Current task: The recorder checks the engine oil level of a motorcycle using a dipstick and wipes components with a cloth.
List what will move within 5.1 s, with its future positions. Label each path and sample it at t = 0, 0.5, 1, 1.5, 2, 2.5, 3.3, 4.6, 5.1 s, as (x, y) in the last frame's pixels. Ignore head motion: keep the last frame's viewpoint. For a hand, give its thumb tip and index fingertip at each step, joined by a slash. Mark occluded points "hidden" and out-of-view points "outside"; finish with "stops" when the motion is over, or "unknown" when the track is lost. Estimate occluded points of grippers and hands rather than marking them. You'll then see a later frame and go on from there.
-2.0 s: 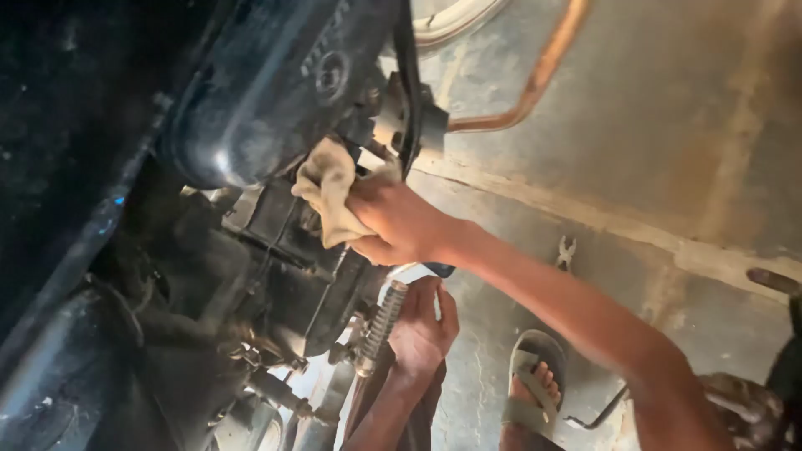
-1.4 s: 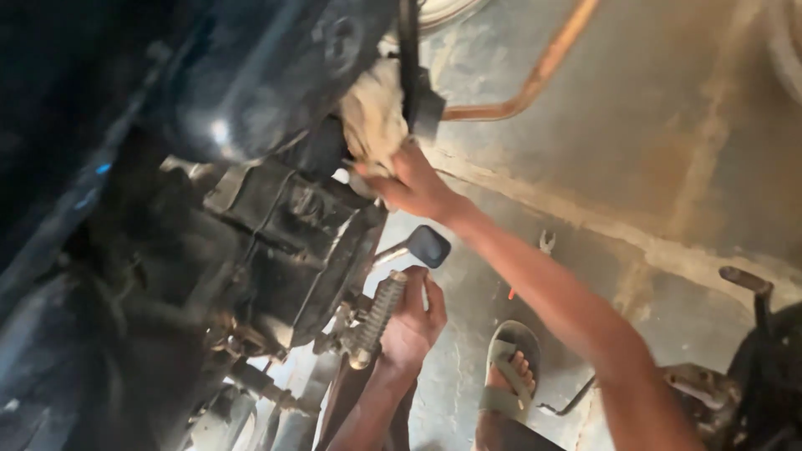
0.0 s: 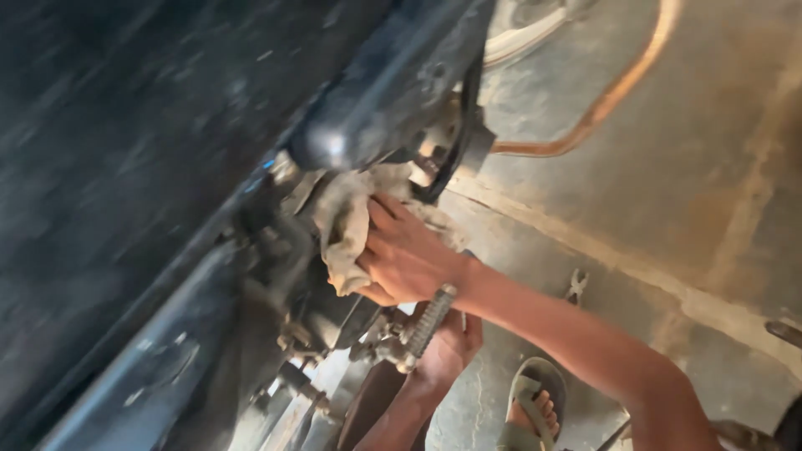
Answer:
beige cloth rag: (348, 223) (335, 221) (361, 168) (349, 237) (342, 216) (369, 233) (352, 223) (412, 255) (403, 316)
left hand: (468, 303)/(457, 287) (458, 299)/(454, 294) (462, 302)/(462, 290) (460, 295)/(455, 290) (457, 300)/(453, 287) (462, 290)/(453, 284) (446, 298)/(438, 287) (461, 324)/(455, 314) (505, 402)/(504, 396)
right hand: (346, 286)/(332, 249) (323, 327)/(351, 263) (303, 294)/(266, 235) (354, 305)/(359, 276) (294, 294)/(309, 254) (377, 247)/(362, 236) (351, 311)/(338, 293) (440, 186)/(402, 197) (411, 282)/(397, 292)

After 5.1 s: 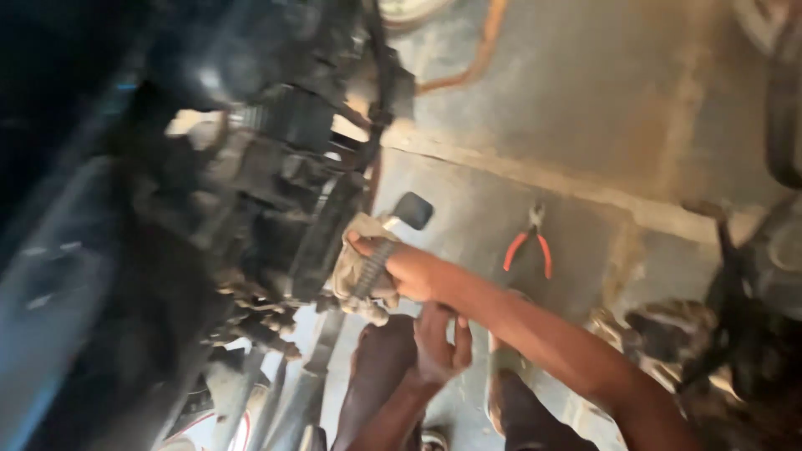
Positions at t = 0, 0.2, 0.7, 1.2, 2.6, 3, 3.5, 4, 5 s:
beige cloth rag: (358, 266) (399, 207) (432, 184) (378, 228) (336, 329) (344, 307) (314, 363) (382, 237) (451, 272)
red-handled pliers: (531, 238) (531, 238) (531, 238) (531, 238) (531, 238) (531, 238) (531, 238) (531, 238) (531, 213)
left hand: (461, 313)/(459, 309) (453, 294)/(456, 295) (475, 299)/(479, 296) (468, 244)/(433, 216) (463, 223)/(410, 188) (465, 225)/(413, 187) (468, 229)/(418, 189) (453, 245)/(429, 211) (441, 284)/(429, 260)
right hand: (357, 232)/(349, 246) (426, 188)/(422, 160) (428, 198)/(428, 190) (379, 232)/(377, 222) (344, 307)/(337, 298) (343, 332)/(339, 323) (325, 374)/(311, 383) (439, 240)/(435, 217) (518, 220)/(535, 213)

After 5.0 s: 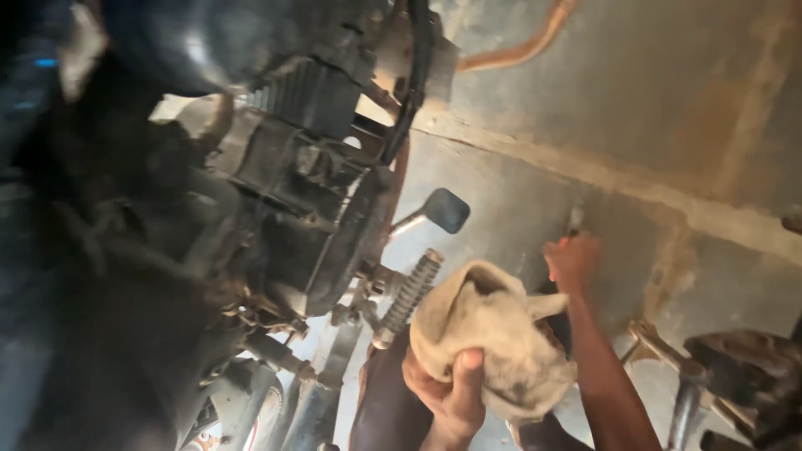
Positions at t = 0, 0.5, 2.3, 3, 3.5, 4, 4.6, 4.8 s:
beige cloth rag: (491, 338) (482, 373) hidden (362, 372) (323, 378) (323, 381) (311, 379) (305, 383)
red-handled pliers: (570, 236) (561, 202) (261, 268) (275, 231) (283, 207) (288, 196) (294, 185) (295, 183)
kick-start lever with ribbed grip: (410, 296) (405, 398) outside stops
left hand: (478, 354)/(464, 318) (463, 366)/(460, 328) unknown
right hand: (553, 241)/(575, 236) (560, 217)/(562, 179) (294, 278)/(272, 255) (339, 275)/(309, 279) (311, 297)/(267, 318) (309, 278)/(253, 299) (308, 282)/(270, 296) (300, 292)/(277, 295)

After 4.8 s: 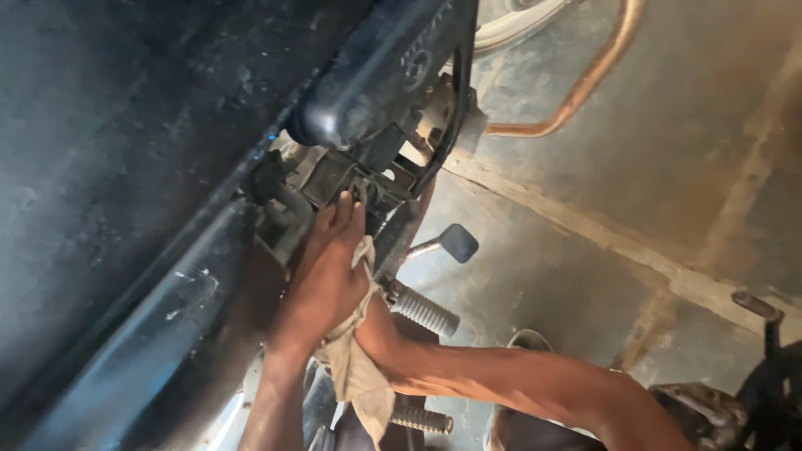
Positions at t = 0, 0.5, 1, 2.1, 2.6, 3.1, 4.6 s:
beige cloth rag: (356, 351) (359, 349) (365, 353) (430, 282) (430, 309) (465, 288) (439, 303)
red-handled pliers: (360, 198) (359, 198) (363, 198) (395, 220) (391, 225) (497, 199) (456, 315)
orange dipstick with dark cap: (356, 197) (356, 197) (356, 197) (356, 197) (356, 197) (356, 197) (325, 207)
left hand: (350, 264)/(356, 205) (349, 265)/(353, 203) (351, 267)/(358, 201) (359, 271)/(373, 209) (364, 322)/(370, 258) (408, 352)/(447, 315) (427, 302)/(448, 268)
right hand: (347, 284)/(327, 284) (352, 282)/(326, 291) (359, 289)/(345, 282) (426, 229)/(400, 239) (425, 243)/(398, 250) (522, 215)/(498, 217) (316, 206)/(317, 202)

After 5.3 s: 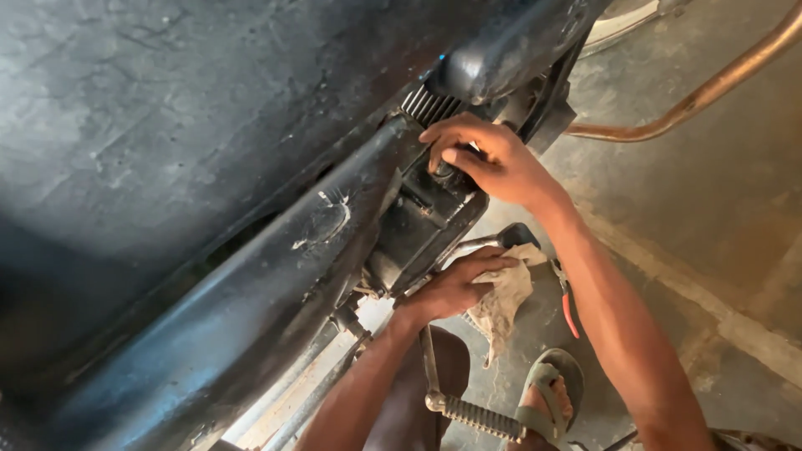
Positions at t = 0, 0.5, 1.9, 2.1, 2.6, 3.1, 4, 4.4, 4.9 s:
beige cloth rag: (504, 298) (502, 302) (500, 302) (500, 300) (499, 300) (503, 300) (503, 304) (508, 306) (546, 317)
orange dipstick with dark cap: (444, 168) (437, 168) (435, 168) (440, 168) (437, 163) (442, 172) (442, 166) (465, 157) (635, 164)
left hand: (491, 292)/(518, 265) (491, 291)/(517, 263) (489, 290)/(516, 262) (490, 291)/(517, 265) (489, 290)/(516, 263) (491, 289)/(517, 263) (489, 293)/(519, 265) (495, 291)/(521, 271) (532, 267)/(550, 262)
right hand: (440, 159)/(429, 145) (429, 171)/(436, 149) (432, 182)/(433, 154) (433, 186)/(423, 149) (431, 180)/(427, 142) (445, 185)/(424, 156) (438, 181)/(437, 153) (468, 169)/(465, 141) (699, 178)/(711, 153)

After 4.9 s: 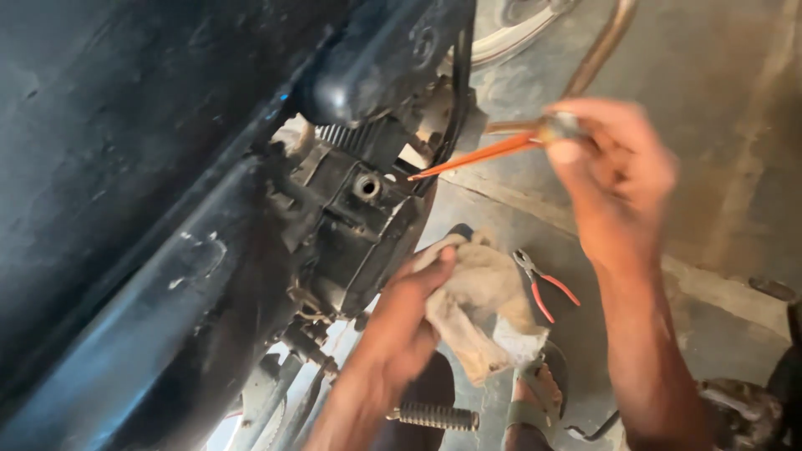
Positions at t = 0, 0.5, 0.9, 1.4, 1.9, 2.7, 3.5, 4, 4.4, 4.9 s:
beige cloth rag: (482, 304) (549, 298) (580, 268) (558, 283) (538, 256) (551, 279) (527, 274) (515, 278) (385, 214) (385, 201)
orange dipstick with dark cap: (501, 147) (568, 205) (554, 217) (529, 234) (565, 281) (521, 210) (517, 203) (504, 227) (547, 228) (534, 232)
left hand: (457, 260)/(478, 250) (480, 274)/(532, 242) (585, 258)/(590, 234) (543, 266)/(547, 259) (527, 232)/(518, 206) (547, 257)/(551, 253) (518, 233)/(530, 238) (501, 251)/(499, 234) (373, 210)/(365, 203) (404, 216)/(400, 189)
right hand: (558, 147)/(565, 121) (657, 210)/(662, 182) (621, 243)/(631, 223) (564, 287)/(587, 268) (556, 306)/(589, 293) (543, 303)/(590, 299) (525, 307)/(560, 289) (521, 306)/(547, 273) (552, 282)/(576, 269) (541, 287)/(565, 271)

